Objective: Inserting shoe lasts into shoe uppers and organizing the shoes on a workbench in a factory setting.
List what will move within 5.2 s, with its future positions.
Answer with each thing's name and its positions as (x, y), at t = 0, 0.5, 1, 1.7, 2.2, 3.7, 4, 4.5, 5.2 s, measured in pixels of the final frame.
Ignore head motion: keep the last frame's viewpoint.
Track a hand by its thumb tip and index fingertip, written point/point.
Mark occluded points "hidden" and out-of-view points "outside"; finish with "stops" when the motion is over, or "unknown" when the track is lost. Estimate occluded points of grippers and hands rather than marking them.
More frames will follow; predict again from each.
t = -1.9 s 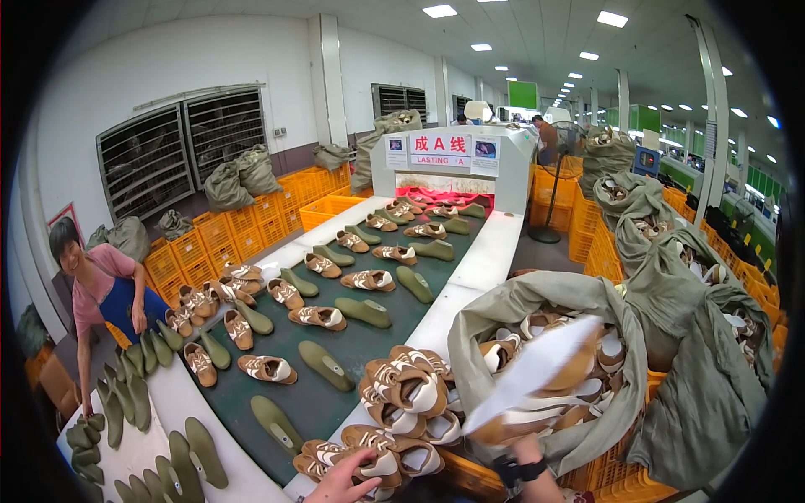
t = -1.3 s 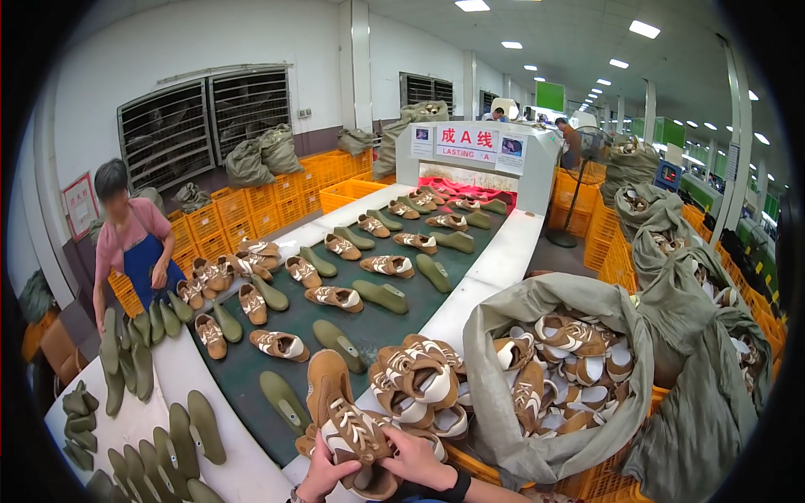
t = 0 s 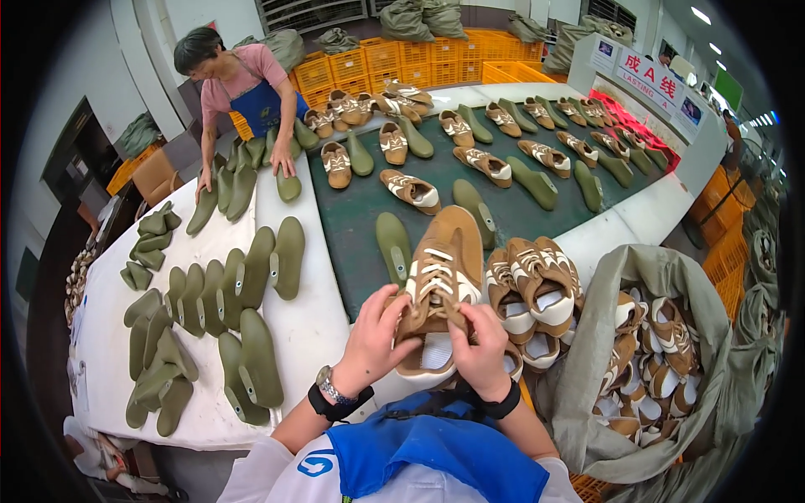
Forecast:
brown and white shoe upper: (440, 292) (416, 297) (437, 323) (420, 288) (365, 288) (364, 213) stops
green plastic shoe last: (239, 377) (239, 377) (239, 377) (239, 377) (239, 377) (239, 377) (237, 376) (251, 380) (298, 362)
green plastic shoe last: (260, 357) (260, 357) (260, 357) (260, 357) (260, 357) (260, 357) (260, 357) (270, 354) (336, 334)
left hand: (411, 334)/(411, 302) (408, 324)/(407, 282) (361, 257)/(377, 252) (413, 308)/(417, 286) (353, 295)/(379, 286) (320, 334)/(316, 312) (256, 392)/(232, 377) (274, 390)/(248, 377) (327, 377)/(303, 356)
right hand: (453, 322)/(459, 309) (432, 331)/(433, 300) (475, 314)/(459, 304) (450, 301)/(456, 280) (401, 363)/(402, 327) (453, 361)/(448, 352) (344, 408)/(331, 400) (276, 374)/(268, 350) (341, 361)/(337, 344)

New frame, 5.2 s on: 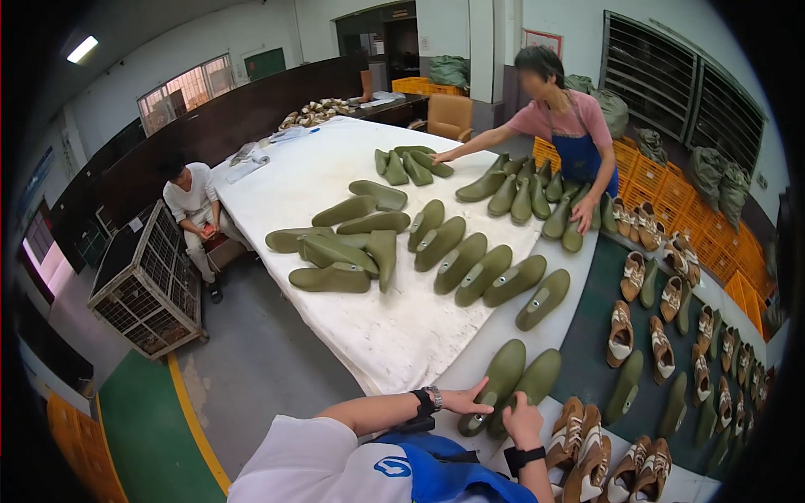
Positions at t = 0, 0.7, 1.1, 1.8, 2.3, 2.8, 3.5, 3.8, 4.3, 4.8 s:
green plastic shoe last: (330, 279) (335, 285) (365, 319) (421, 330) (449, 348) stops
green plastic shoe last: (382, 255) (395, 258) (442, 350) (459, 348) (474, 372) (481, 374) stops
green plastic shoe last: (340, 253) (340, 253) (340, 253) (340, 253) (343, 258) (391, 310) (425, 332) stops
green plastic shoe last: (346, 240) (346, 240) (346, 240) (346, 240) (346, 240) (346, 240) (356, 274) (401, 326) (399, 334) (399, 334)
green plastic shoe last: (297, 239) (297, 239) (297, 239) (297, 239) (297, 239) (297, 239) (297, 239) (297, 239) (304, 250) (360, 281)
left hand: (489, 410)/(483, 375) (357, 292)/(355, 280) (368, 344)/(383, 337) (427, 360)/(437, 330) (329, 274)/(342, 248) (386, 306)/(395, 323) (341, 286)/(334, 282) (372, 329)/(374, 339) (310, 263)/(306, 246) (341, 293)/(362, 280)
right hand: (509, 409)/(519, 396) (394, 287)/(412, 281) (475, 358)/(483, 346) (442, 369)/(441, 362) (464, 384)/(468, 375) stops

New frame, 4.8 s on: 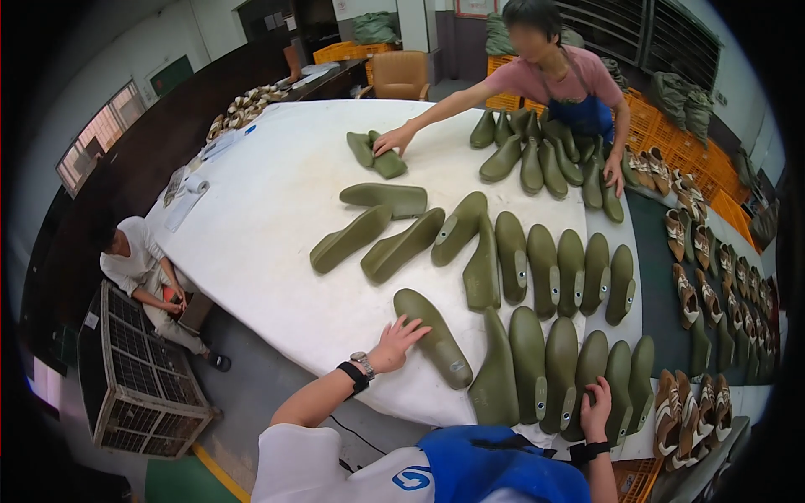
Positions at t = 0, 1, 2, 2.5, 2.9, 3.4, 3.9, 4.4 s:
green plastic shoe last: (433, 337) (466, 344) (466, 344) (466, 344) (466, 344) (466, 344) (466, 344) hidden
green plastic shoe last: (402, 245) (419, 236) (435, 247) stops
green plastic shoe last: (351, 238) (351, 238) (380, 259) (433, 340) (423, 344) stops
green plastic shoe last: (384, 199) (384, 199) (384, 199) (384, 199) (377, 201) (376, 211) (398, 232) (651, 416)
left hand: (400, 353)/(425, 328) (407, 275)/(407, 244) (373, 287)/(369, 248) (435, 342)/(419, 325) (383, 208)/(387, 189) (392, 230)/(411, 206) (312, 237)/(325, 235) (586, 443)/(576, 397)
right hand: (587, 397)/(590, 389) (585, 404)/(588, 397) (586, 407)/(589, 399) (586, 402)/(588, 394) (581, 406)/(584, 399) (578, 400)/(582, 392) (586, 403)/(597, 389) (655, 428)/(654, 403)

